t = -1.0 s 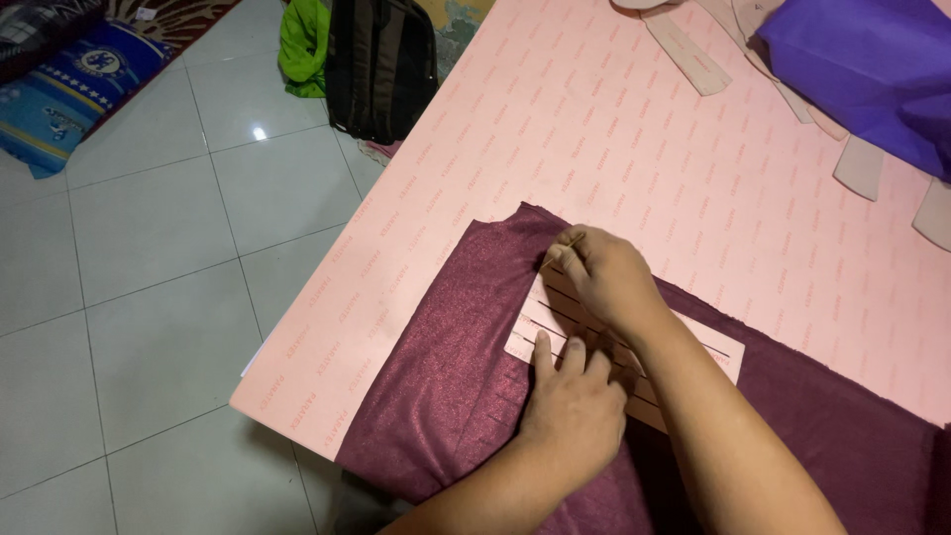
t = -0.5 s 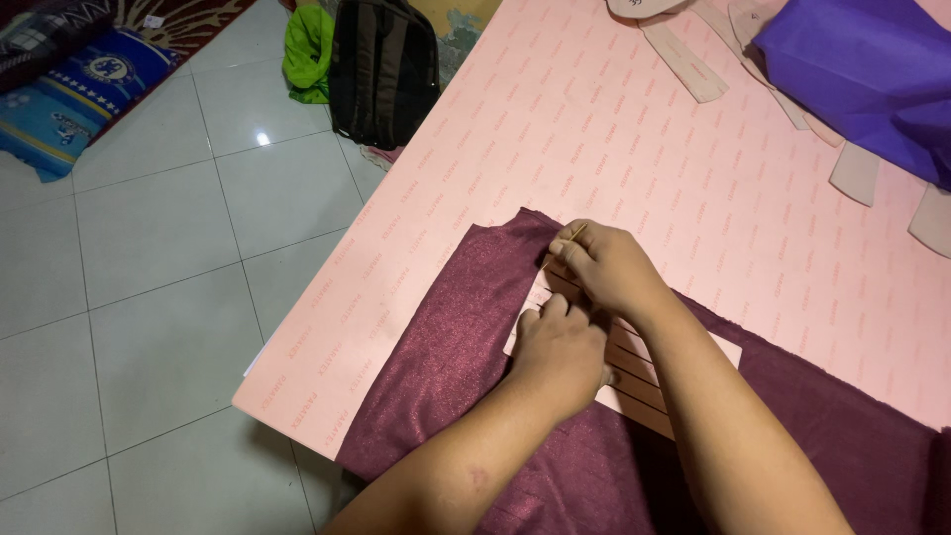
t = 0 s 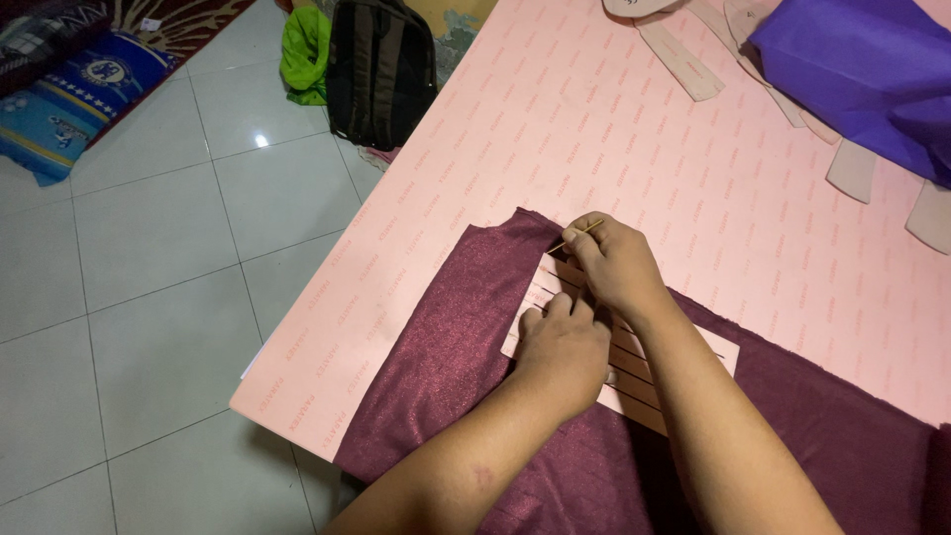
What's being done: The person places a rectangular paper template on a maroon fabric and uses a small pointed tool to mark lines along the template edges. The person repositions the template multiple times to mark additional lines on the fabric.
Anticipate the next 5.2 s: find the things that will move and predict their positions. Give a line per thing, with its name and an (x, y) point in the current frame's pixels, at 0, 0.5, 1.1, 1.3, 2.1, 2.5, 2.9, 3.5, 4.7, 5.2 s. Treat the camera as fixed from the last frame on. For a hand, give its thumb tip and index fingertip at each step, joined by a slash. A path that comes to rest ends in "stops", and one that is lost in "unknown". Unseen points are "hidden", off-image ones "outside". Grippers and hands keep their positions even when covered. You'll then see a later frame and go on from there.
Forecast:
thin pointed wooden marking stick: (571, 239) (572, 248) (617, 271) (714, 318) (602, 272) (621, 279) (723, 334) (711, 380) (720, 362) (698, 433)
left hand: (611, 378)/(590, 343) (594, 367)/(586, 345) (578, 382)/(616, 334) (577, 383)/(635, 321) (576, 372)/(596, 342) (574, 383)/(616, 339) (585, 371)/(637, 330) (583, 365)/(657, 335) (643, 419)/(649, 332) (645, 421)/(651, 335)
right hand: (569, 233)/(570, 241) (575, 244)/(567, 249) (623, 268)/(617, 280) (709, 309)/(700, 322) (602, 261)/(599, 268) (625, 270)/(622, 276) (727, 327)/(715, 337) (717, 375)/(713, 378) (726, 358)/(717, 362) (710, 422)/(704, 424)

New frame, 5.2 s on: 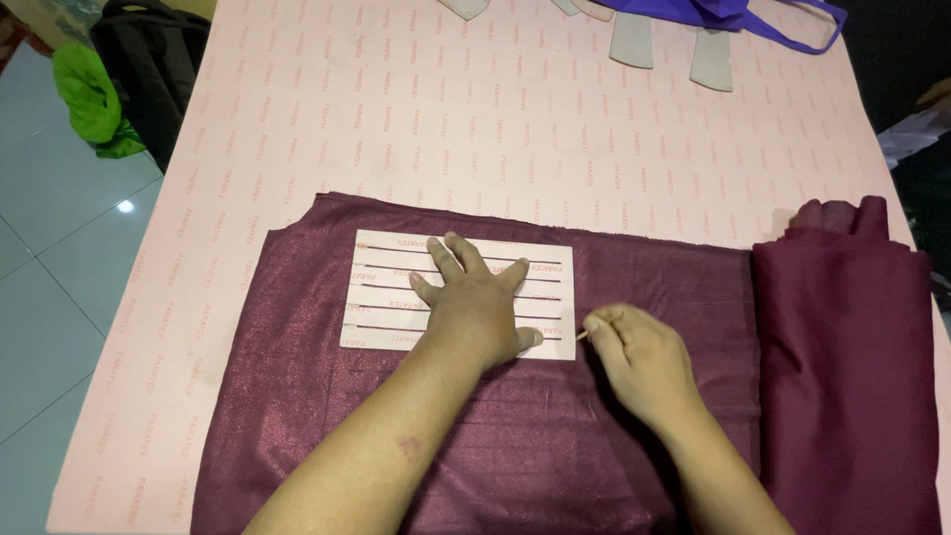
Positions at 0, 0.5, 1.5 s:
thin pointed wooden marking stick: (588, 331) (583, 320) (507, 315)
left hand: (537, 342)/(520, 260) (535, 337)/(519, 255) (445, 299)/(467, 276)
right hand: (592, 317)/(593, 320) (592, 316)/(591, 317) (515, 309)/(517, 310)

